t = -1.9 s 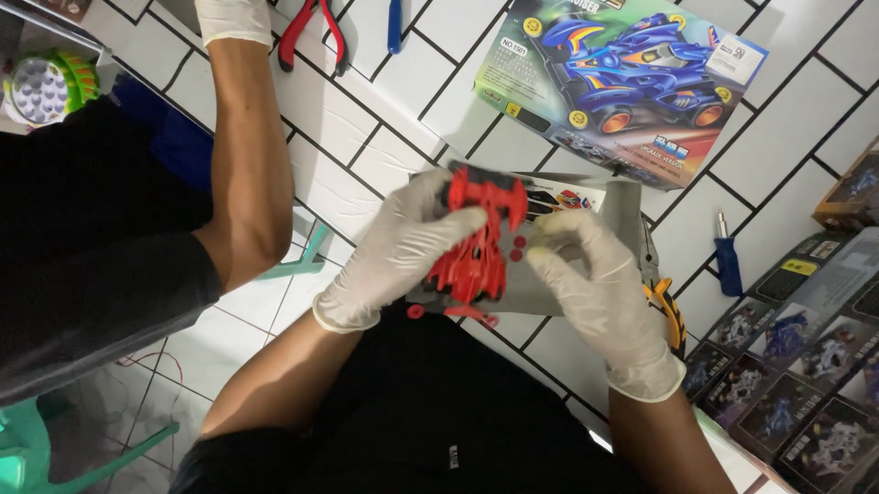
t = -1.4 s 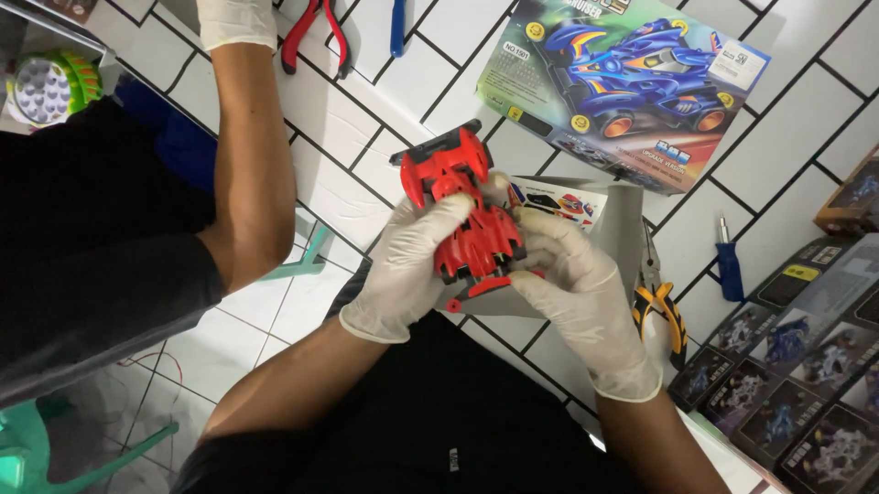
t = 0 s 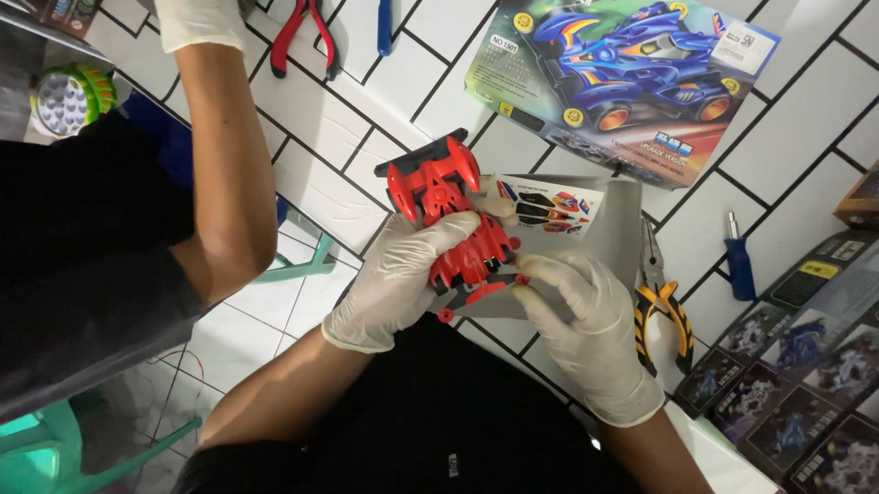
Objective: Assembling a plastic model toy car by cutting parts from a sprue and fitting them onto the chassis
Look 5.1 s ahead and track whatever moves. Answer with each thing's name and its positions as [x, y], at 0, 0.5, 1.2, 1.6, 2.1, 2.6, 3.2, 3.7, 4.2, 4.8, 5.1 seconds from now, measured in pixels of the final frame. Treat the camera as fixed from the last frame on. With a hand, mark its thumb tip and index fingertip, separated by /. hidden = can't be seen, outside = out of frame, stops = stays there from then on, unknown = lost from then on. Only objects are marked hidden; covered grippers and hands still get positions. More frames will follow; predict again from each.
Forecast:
red toy car body shell: [453, 220] [446, 212] [457, 215] [472, 231] [471, 224] [483, 229] [483, 233] [483, 235] [455, 218] [487, 245] [481, 250]
black toy car chassis: [452, 226] [442, 219] [452, 222] [467, 236] [469, 233] [479, 238] [477, 240] [476, 242] [452, 225] [466, 252] [459, 255]
small red guide roller: [445, 316] [468, 307] [501, 311] [538, 324] stops
left hand: [497, 204]/[490, 184] [482, 174]/[475, 165] [483, 196]/[484, 180] [489, 208]/[496, 187] [465, 193]/[501, 191] [470, 208]/[505, 202] [471, 216]/[507, 202] [476, 231]/[507, 210] [452, 186]/[470, 180] [439, 182]/[510, 197] [424, 179]/[500, 199]
right hand: [516, 286]/[523, 261] [488, 316]/[505, 287] [483, 308]/[488, 290] [494, 313]/[541, 248] [514, 306]/[555, 265] [529, 289]/[545, 278] [537, 290]/[544, 295] [536, 289]/[544, 294] [528, 285]/[545, 264] [518, 298]/[528, 279] [507, 302]/[516, 298]

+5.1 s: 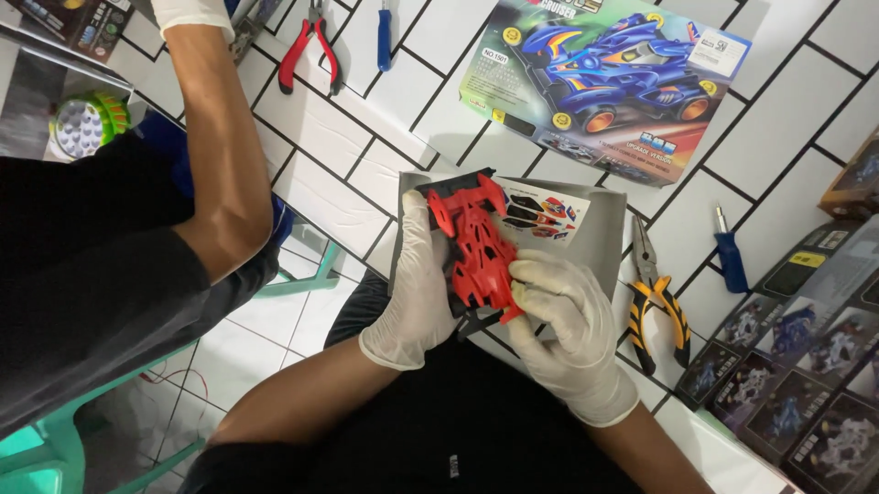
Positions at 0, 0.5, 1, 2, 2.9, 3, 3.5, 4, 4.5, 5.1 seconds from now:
red toy car body shell: [477, 247] [479, 277] [481, 250] [528, 255] [522, 270] [519, 270] [532, 225] stops
black toy car chassis: [456, 252] [440, 232] [411, 226] [441, 229] [414, 235] [412, 235] [412, 236] [462, 241] [484, 253] [513, 288]
black wheel hub with metal axle: hidden [468, 179] [434, 165] [469, 186] [443, 188] [441, 188] [442, 186] [489, 184] [521, 204] [569, 268]
black rubber tire: hidden [468, 179] [434, 165] [469, 186] [443, 188] [441, 188] [442, 186] [489, 184] [521, 204] [569, 268]
black wheel hub: hidden hidden [364, 194] [408, 197] [376, 201] [375, 200] [372, 200] [416, 205] [444, 210] hidden
black rubber tire: hidden hidden [364, 194] [408, 197] [376, 201] [375, 200] [372, 200] [416, 205] [444, 210] hidden
car sticker sheet: [540, 213] [540, 213] [540, 213] [540, 213] [516, 221] [515, 234] stops
left hand: [421, 180]/[494, 201] [377, 194]/[454, 185] [381, 157]/[427, 178] [448, 176]/[455, 199] [401, 192]/[442, 195] [397, 191]/[445, 198] [393, 192]/[451, 204] [463, 218]/[498, 205] [506, 221]/[510, 219] [516, 229]/[526, 239]
right hand: [503, 296]/[511, 291] [522, 335]/[527, 338] [536, 293]/[525, 283] [600, 265]/[561, 221] [546, 290]/[549, 238] [540, 291]/[546, 243] [574, 250]/[578, 217] [511, 317]/[528, 262] [516, 303]/[538, 266] [548, 282]/[556, 261]

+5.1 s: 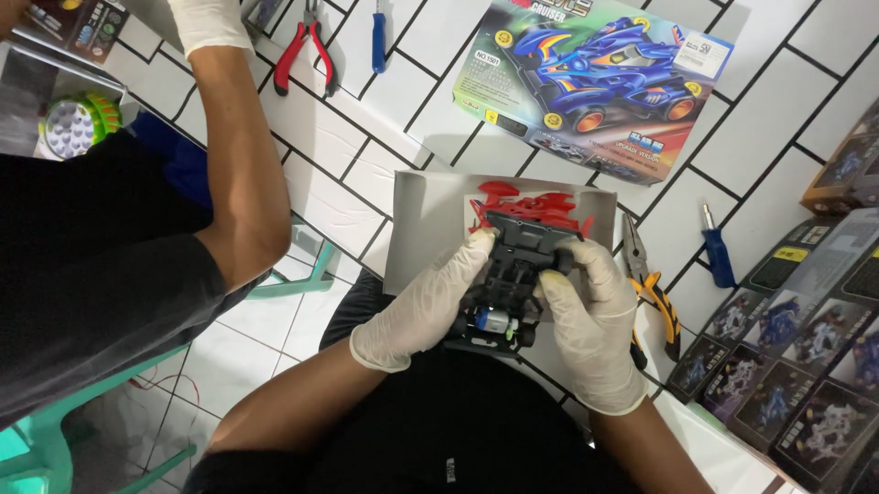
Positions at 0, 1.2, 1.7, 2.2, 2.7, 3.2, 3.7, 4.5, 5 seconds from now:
black toy car chassis: [508, 281] [498, 303] [495, 321] [480, 354] [448, 302] [451, 263] [452, 248] [445, 253] [445, 253]
black wheel hub with metal axle: [563, 261] [554, 283] [551, 304] [562, 317] [573, 329] [575, 277] [586, 266] [558, 293] hidden
black rubber tire: [563, 261] [553, 288] [549, 308] [560, 320] [570, 331] [572, 280] [584, 271] [556, 299] hidden
black wheel hub: hidden [477, 254] [474, 275] hidden hidden hidden hidden [418, 210] [418, 210]
black rubber tire: hidden [477, 254] [474, 275] hidden hidden hidden hidden [418, 210] [418, 210]
left hand: [511, 221]/[520, 232] [523, 265]/[533, 251] [505, 282]/[513, 256] [474, 294]/[483, 293] [449, 243]/[467, 241] [466, 221]/[458, 202] [471, 197]/[439, 151] [561, 288]/[577, 279] [566, 269]/[587, 281]
right hand: [542, 275]/[550, 255] [514, 284]/[522, 293] [523, 305]/[512, 313] [568, 337]/[552, 340] [551, 343]/[543, 308] [552, 290]/[563, 254] [567, 273]/[578, 241] [550, 290]/[568, 275] [561, 279]/[571, 270]

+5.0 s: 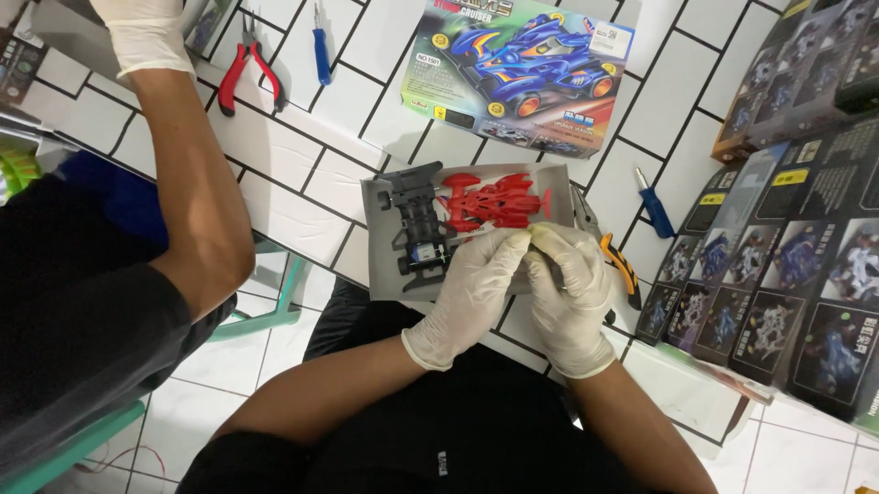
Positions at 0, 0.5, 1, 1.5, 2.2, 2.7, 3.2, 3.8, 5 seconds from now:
black wheel hub with metal axle: hidden hidden hidden hidden [493, 216] [493, 279] stops
left hand: [530, 232]/[550, 241] [516, 224]/[542, 244] [517, 221]/[542, 250] [520, 220]/[540, 232] [504, 224]/[507, 203] [450, 215]/[449, 190] [389, 219]/[379, 184] [385, 216]/[385, 198] [361, 214]/[393, 193]
right hand: [527, 247]/[533, 235] [522, 244]/[526, 236] [519, 245]/[524, 237] [521, 242]/[524, 231] [536, 238]/[535, 227] [555, 231]/[544, 215] [531, 238]/[523, 224] stops

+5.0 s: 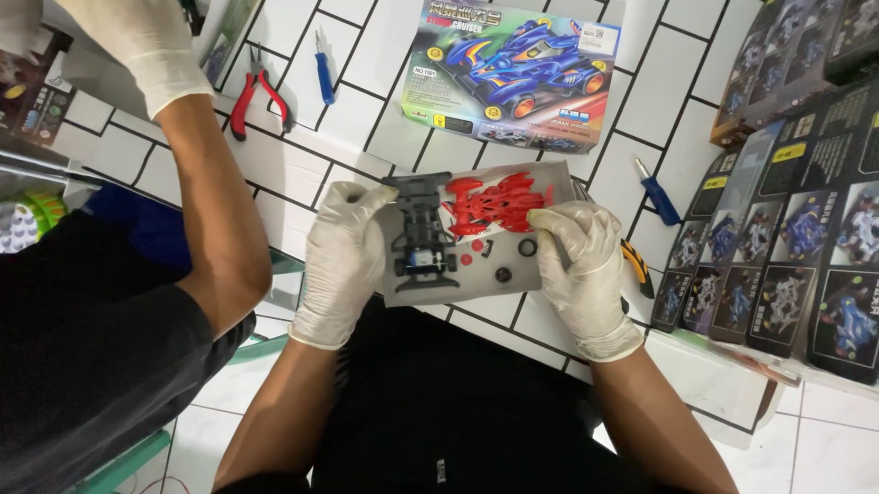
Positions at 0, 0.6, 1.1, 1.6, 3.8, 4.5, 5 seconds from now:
black wheel hub: hidden hidden hidden [494, 350] hidden hidden [490, 226]
black rubber tire: hidden hidden hidden [494, 351] hidden hidden [490, 225]
left hand: [372, 221]/[401, 198] [389, 204]/[372, 201] [449, 253]/[464, 235] [499, 362]/[516, 346] unknown
right hand: [543, 230]/[533, 224] [545, 229]/[535, 222] [500, 268]/[502, 224] [507, 365]/[508, 401] [590, 225]/[572, 219] [596, 219]/[575, 221] [587, 263]/[586, 234]

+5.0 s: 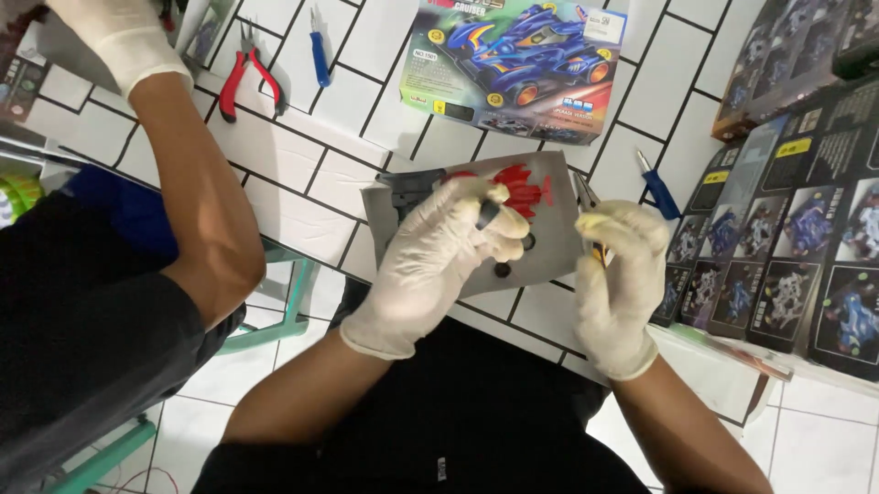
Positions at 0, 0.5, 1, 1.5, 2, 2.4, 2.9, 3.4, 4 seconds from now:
black toy car chassis: [408, 206] [408, 206] [408, 206] [408, 206] [408, 206] [408, 206] [390, 230] [392, 233] [461, 221]
black wheel hub: [488, 213] [526, 254] [519, 247] [521, 236] [504, 219] hidden hidden hidden hidden
black rubber tire: [488, 213] [526, 254] [519, 247] [521, 236] [536, 232] [523, 234] hidden hidden hidden
left hand: [475, 209]/[507, 205] [526, 228]/[556, 228] [507, 247]/[537, 248] [505, 233]/[530, 213] [514, 234]/[512, 199] [396, 207]/[398, 188] [367, 216]/[359, 185] [374, 215]/[368, 183] [454, 227]/[463, 198]
right hand: [586, 254]/[585, 224] [527, 251]/[535, 235] [520, 248]/[524, 240] [525, 239]/[529, 230] [546, 229]/[540, 209] [548, 225]/[543, 207] [429, 237]/[419, 208] [426, 224]/[424, 212] [479, 217]/[474, 202]

